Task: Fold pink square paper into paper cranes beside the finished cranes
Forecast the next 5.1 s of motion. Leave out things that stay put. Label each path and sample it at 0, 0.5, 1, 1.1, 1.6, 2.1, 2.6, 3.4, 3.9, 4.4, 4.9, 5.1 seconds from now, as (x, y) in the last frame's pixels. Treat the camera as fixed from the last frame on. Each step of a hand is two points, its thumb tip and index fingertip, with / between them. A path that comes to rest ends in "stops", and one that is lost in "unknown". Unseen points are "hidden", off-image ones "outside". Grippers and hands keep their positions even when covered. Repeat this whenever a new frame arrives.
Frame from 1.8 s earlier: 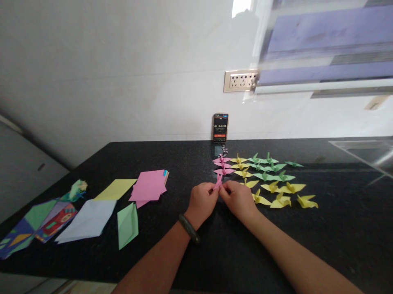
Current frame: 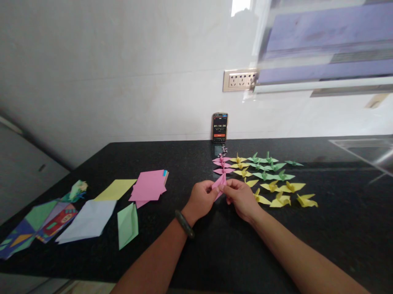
partly folded pink paper crane: (219, 185) (217, 185) (216, 184) (214, 184) (217, 187) (215, 187) (213, 184) (214, 183) (214, 184) (214, 189) (215, 193) (216, 192)
left hand: (220, 187)/(218, 194) (220, 185)/(220, 191) (219, 184)/(219, 188) (217, 183)/(217, 188) (219, 189)/(215, 182) (214, 177)/(217, 183) (216, 181)/(215, 186) (216, 182)/(215, 187) (218, 182)/(217, 188) (221, 186)/(217, 194) (223, 191)/(219, 198) (222, 190)/(219, 197)
right hand: (220, 185)/(223, 190) (225, 177)/(225, 190) (218, 186)/(222, 196) (216, 190)/(219, 196) (222, 185)/(225, 188) (220, 185)/(223, 189) (220, 187)/(221, 187) (219, 187)/(220, 190) (223, 190)/(215, 188) (224, 192)/(216, 194) (224, 193)/(222, 200) (224, 194)/(222, 200)

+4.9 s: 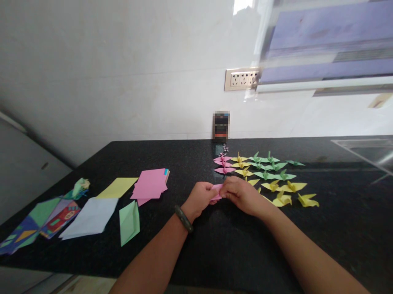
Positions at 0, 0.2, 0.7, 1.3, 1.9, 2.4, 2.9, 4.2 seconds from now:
partly folded pink paper crane: (216, 192) (216, 191) (217, 193) (216, 185) (218, 181) (218, 180) (218, 180) (223, 180)
left hand: (224, 190)/(220, 196) (223, 188)/(220, 195) (224, 191)/(221, 197) (227, 192)/(222, 191) (225, 188)/(222, 188) (225, 186)/(223, 192) (226, 185)/(224, 192) (224, 189)/(224, 183)
right hand: (225, 192)/(223, 199) (225, 193)/(223, 199) (224, 193)/(223, 196) (225, 186)/(223, 189) (223, 182)/(225, 188) (222, 180)/(225, 190) (223, 179)/(227, 190) (224, 179)/(230, 189)

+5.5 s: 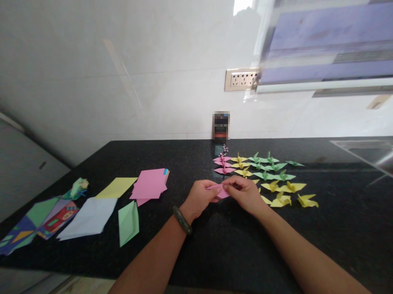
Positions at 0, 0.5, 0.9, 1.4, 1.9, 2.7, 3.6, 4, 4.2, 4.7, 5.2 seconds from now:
partly folded pink paper crane: (220, 191) (221, 192) (220, 191) (220, 188) (220, 189) (218, 180) (220, 186) stops
left hand: (225, 188)/(223, 190) (225, 189)/(223, 190) (224, 186)/(222, 189) (223, 186)/(223, 186) (223, 186)/(222, 188) (219, 182)/(218, 182) (224, 185)/(224, 184) (221, 185)/(221, 189) (221, 185)/(222, 188) (220, 183)/(219, 185) (222, 184)/(222, 185)

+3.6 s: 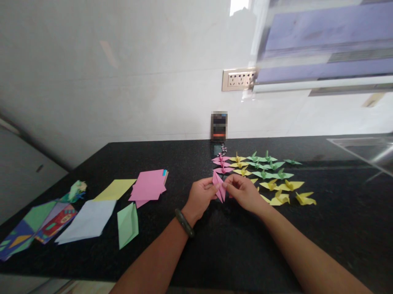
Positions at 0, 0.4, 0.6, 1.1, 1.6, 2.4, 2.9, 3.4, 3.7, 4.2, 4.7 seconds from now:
left hand: (223, 185)/(223, 184) (220, 184)/(220, 189) (220, 185)/(221, 188) (219, 182)/(218, 185) (220, 184)/(221, 184) (220, 183)/(219, 188) (217, 189)/(220, 194) (222, 186)/(221, 191) (223, 188)/(222, 195) (219, 183)/(218, 185) (218, 181)/(215, 186)
right hand: (224, 184)/(227, 189) (224, 185)/(226, 191) (222, 185)/(225, 191) (221, 183)/(221, 186) (219, 184)/(220, 186) (223, 182)/(223, 186) (225, 187)/(223, 189) (219, 185)/(219, 185) (220, 183)/(222, 188) (218, 185)/(219, 190) (217, 186)/(220, 195)

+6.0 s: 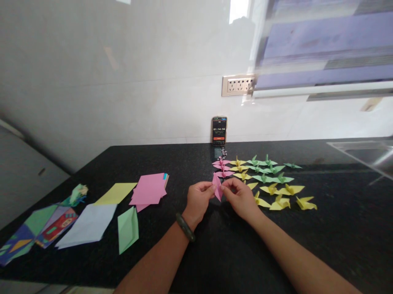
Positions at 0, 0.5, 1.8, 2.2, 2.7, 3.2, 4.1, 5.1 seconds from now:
left hand: (218, 186)/(218, 186) (219, 189)/(220, 189) (215, 189)/(221, 190) (217, 190)/(221, 190) (217, 189)/(222, 187) (219, 190)/(223, 190) stops

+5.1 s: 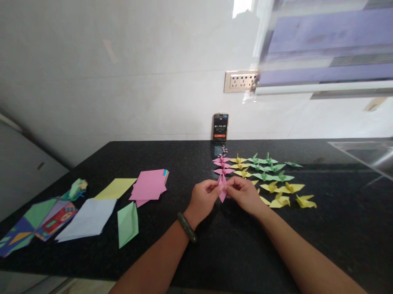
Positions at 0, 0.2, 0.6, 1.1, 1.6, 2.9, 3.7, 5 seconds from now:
partly folded pink paper crane: (222, 188) (221, 189) (220, 190) (221, 190) (221, 192) (219, 195) (221, 199) (211, 181)
left hand: (223, 186)/(224, 187) (221, 185)/(222, 190) (221, 184)/(221, 191) (226, 189)/(225, 194) (226, 185)/(226, 195) (225, 190)/(222, 196) (226, 193)/(223, 198) (212, 178)/(210, 182)

